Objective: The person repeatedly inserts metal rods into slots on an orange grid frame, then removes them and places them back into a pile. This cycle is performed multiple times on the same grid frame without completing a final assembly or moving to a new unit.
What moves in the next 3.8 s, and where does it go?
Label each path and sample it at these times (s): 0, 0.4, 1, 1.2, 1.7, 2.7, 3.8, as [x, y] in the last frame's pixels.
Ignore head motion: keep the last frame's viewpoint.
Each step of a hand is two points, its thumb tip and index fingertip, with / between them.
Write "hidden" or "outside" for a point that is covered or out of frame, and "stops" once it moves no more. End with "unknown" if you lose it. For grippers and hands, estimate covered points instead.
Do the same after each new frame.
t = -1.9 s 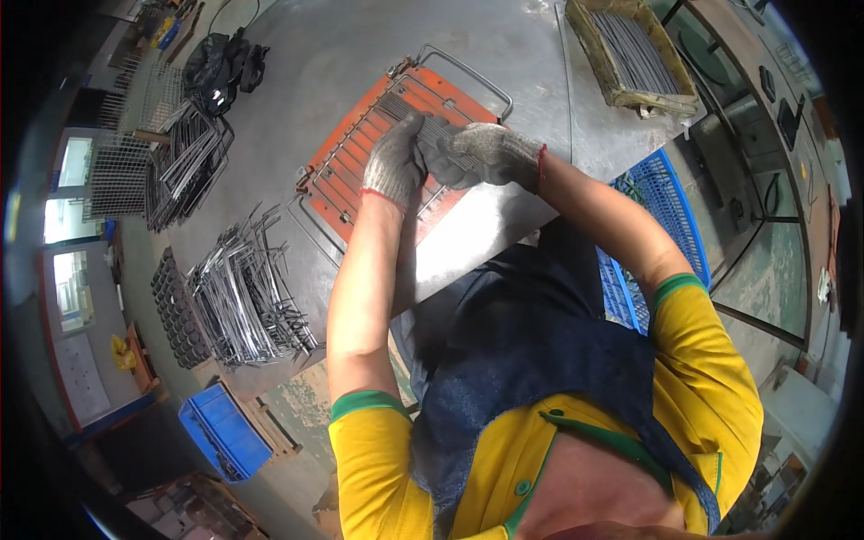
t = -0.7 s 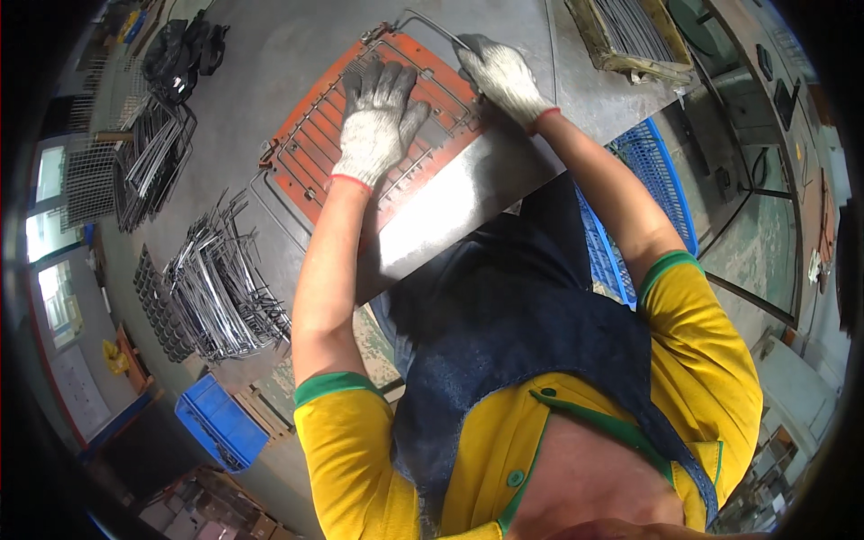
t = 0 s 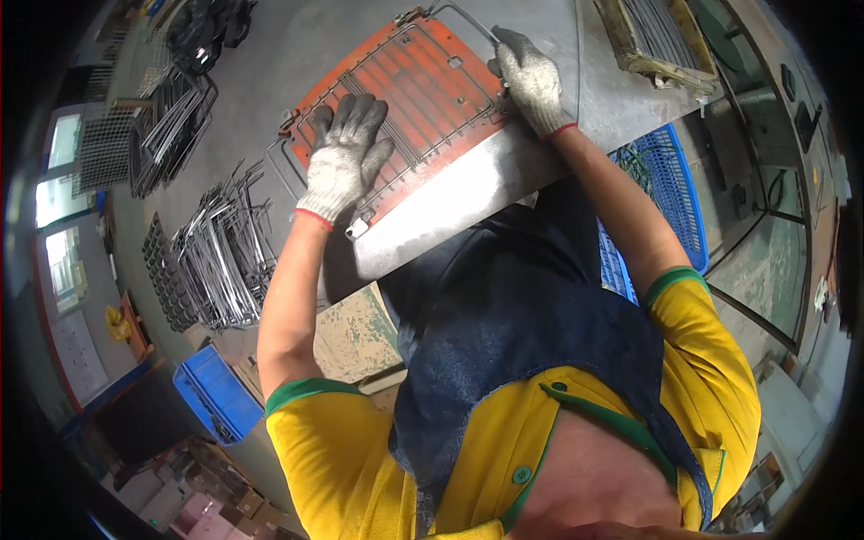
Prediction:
bundle of straight metal rods: [385, 128] [387, 129] [393, 126] [397, 120] [404, 122] stops
bent metal wire: hidden hidden hidden hidden hidden [262, 223] [312, 243]
left hand: [387, 142]/[381, 107] [394, 129]/[381, 92] [361, 127]/[342, 100] [346, 96]/[331, 77] [314, 88]/[312, 81] [276, 202]/[268, 213] [309, 243]/[305, 239]
right hand: [497, 51]/[495, 34] [500, 44]/[495, 31] [501, 44]/[499, 32] [502, 50]/[501, 35] [530, 71]/[525, 45] [643, 5]/[651, 3] [338, 267]/[324, 259]

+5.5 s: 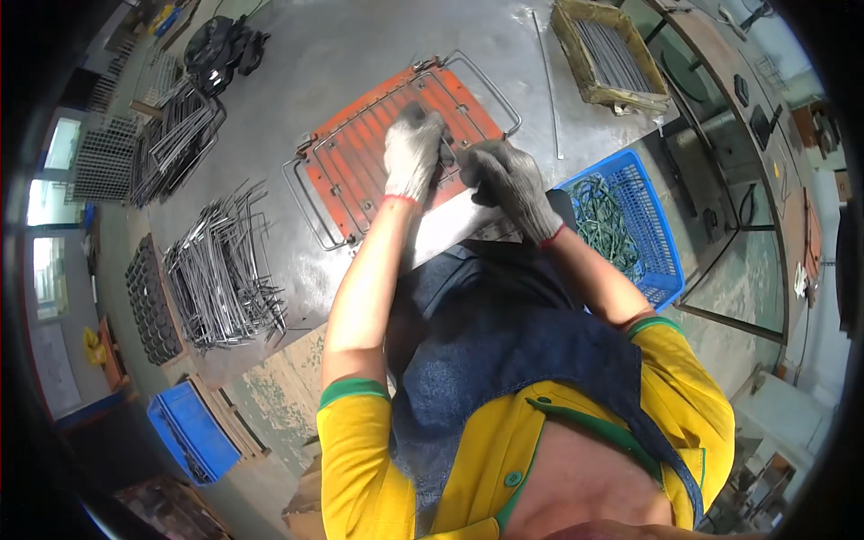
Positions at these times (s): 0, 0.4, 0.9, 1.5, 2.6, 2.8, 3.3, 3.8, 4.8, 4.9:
bent metal wire: [440, 139] [447, 127] [450, 117] [458, 112] stops
bent metal wire: hidden hidden hidden [275, 247] [356, 292] [356, 291] [352, 193] [351, 192] [342, 187] [342, 187]
left hand: [429, 117]/[428, 113] [465, 113]/[451, 103] [452, 120]/[436, 102] [290, 246]/[284, 240] [327, 271]/[298, 266] [317, 265]/[289, 266] [362, 173]/[353, 167] [359, 184]/[348, 166] [241, 256]/[219, 236] [239, 259]/[218, 237]
right hand: [469, 173]/[462, 163] [485, 145]/[483, 148] [513, 129]/[512, 107] [522, 125]/[519, 107] [405, 307]/[393, 309] [390, 297]/[381, 290] [383, 233]/[372, 221] [365, 234]/[367, 215] [274, 255]/[265, 253] [268, 256]/[260, 252]

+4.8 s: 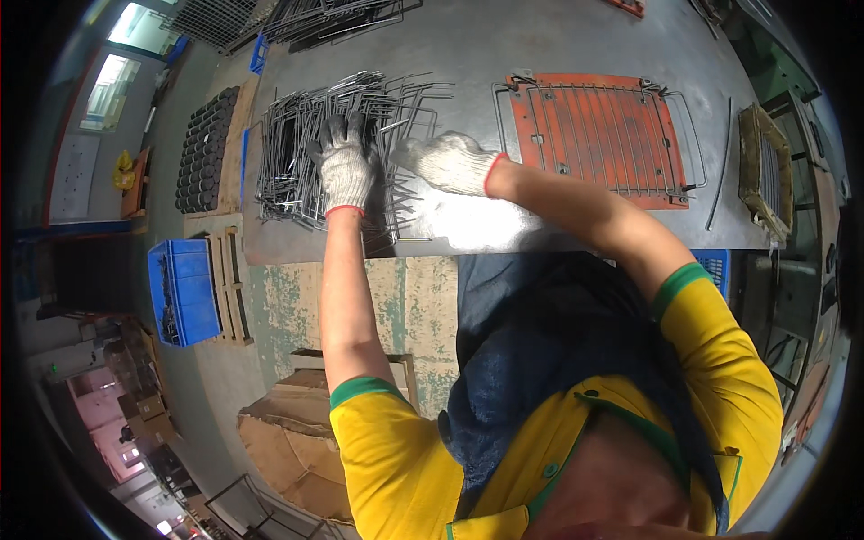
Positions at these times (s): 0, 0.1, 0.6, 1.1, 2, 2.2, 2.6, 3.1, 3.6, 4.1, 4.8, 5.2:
orange slotted jig with wire frame: [597, 139] [597, 139] [597, 139] [597, 139] [597, 139] [597, 139] [597, 139] [597, 139] [597, 139] [616, 150] outside outside
orange slotted jig with red clamps: [624, 5] [624, 5] [624, 5] [624, 5] [624, 5] [624, 5] [624, 5] [624, 5] [624, 5] [624, 5] [624, 5] [509, 18]
bundle of straight metal rods: [597, 139] [597, 139] [597, 139] [597, 139] [597, 139] [597, 139] [597, 139] [597, 139] [597, 139] [617, 149] outside outside
bent metal wire: [537, 138] [537, 138] [537, 138] [537, 138] [537, 138] [537, 138] [537, 138] [537, 138] [537, 138] [552, 156] hidden hidden
small bunch of bent metal wires: [398, 155] [393, 154] [443, 154] [459, 143] [459, 143] [459, 143] [459, 143] [459, 143] hidden hidden hidden hidden
left hand: [369, 145]/[356, 113] [364, 147]/[354, 113] [350, 149]/[349, 113] [344, 141]/[339, 111] [351, 134]/[334, 110] [368, 134]/[338, 111] [364, 128]/[336, 110] [364, 126]/[346, 106] [439, 160]/[432, 137] [518, 160]/[522, 175] [630, 82]/[640, 92] [514, 59]/[516, 47]
right hand: [421, 163]/[408, 155] [409, 160]/[398, 152] [431, 162]/[426, 158] [418, 156]/[406, 152] [359, 143]/[359, 153] [368, 137]/[366, 142] [396, 135]/[391, 148] [378, 194]/[388, 175] [548, 241]/[545, 221] [631, 247]/[631, 227] [632, 250]/[636, 233] [627, 242]/[631, 220]

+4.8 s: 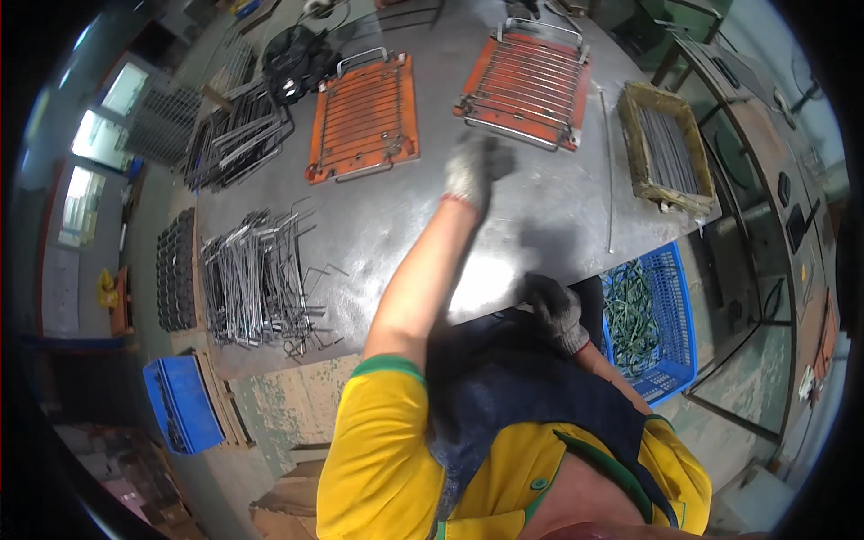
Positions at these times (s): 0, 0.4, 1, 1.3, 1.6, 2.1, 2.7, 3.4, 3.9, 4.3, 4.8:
orange slotted jig with red clamps: [365, 119] [365, 116] [441, 206] [442, 227] [441, 228] [465, 208] [456, 206] stops
bundle of straight metal rods: hidden hidden [665, 152] [662, 140] [678, 136] [697, 114] [519, 240] [486, 266] [485, 221] [479, 193] [482, 200]
left hand: [478, 137]/[492, 141] [374, 157]/[374, 145] [373, 266]/[386, 268] [359, 268]/[374, 269] [360, 253]/[367, 257] [359, 229]/[366, 234] [517, 282]/[516, 242] [483, 289]/[483, 259] [482, 195]/[496, 198] [480, 179]/[477, 189] [489, 184]/[488, 170]
right hand: [527, 300]/[528, 282] [520, 293]/[519, 271] [652, 153]/[653, 156] [664, 148]/[667, 150] [673, 138]/[672, 148] [677, 113]/[668, 109] [512, 269]/[507, 257] [488, 290]/[475, 279] [486, 273]/[478, 260] [494, 221]/[478, 222] [498, 255]/[480, 233]

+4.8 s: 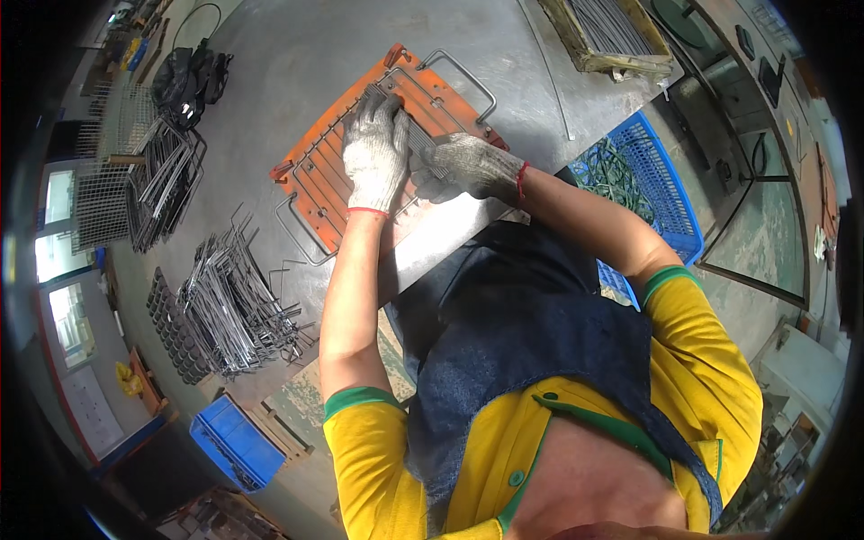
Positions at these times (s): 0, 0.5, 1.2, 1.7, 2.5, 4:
bundle of straight metal rods: [408, 132] [412, 137] [412, 139] [405, 144] [403, 148] [382, 167]
left hand: [406, 113]/[401, 100] [414, 117]/[406, 100] [427, 132]/[418, 101] [428, 134]/[418, 101] [436, 123]/[421, 93] [356, 199]/[345, 167]
right hand: [450, 181]/[422, 166] [441, 180]/[429, 166] [475, 93]/[474, 73] [473, 87]/[474, 70] [475, 87]/[478, 68] [480, 82]/[481, 64]

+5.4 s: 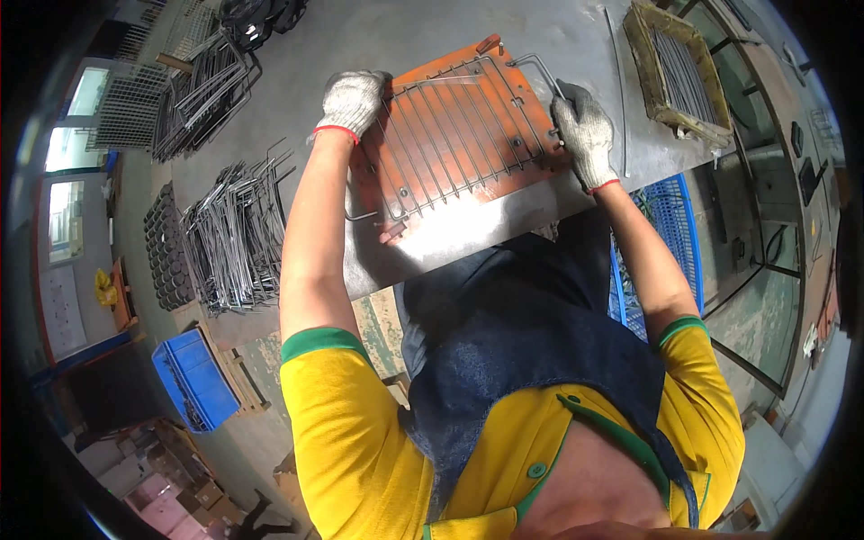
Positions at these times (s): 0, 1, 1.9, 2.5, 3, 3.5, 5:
bent metal wire: hidden hidden [269, 204] [255, 198] [281, 174] [440, 155] [494, 113]
left hand: [380, 86]/[382, 83] [430, 208]/[416, 167] [288, 200]/[270, 197] [265, 195]/[264, 202] [303, 184]/[314, 177] [441, 164]/[445, 169] [490, 117]/[486, 95]
right hand: [558, 102]/[559, 87] [687, 69]/[693, 73] [586, 137]/[576, 122] [546, 172]/[534, 157] [487, 166]/[478, 166] [450, 200]/[455, 211] [513, 128]/[510, 114]

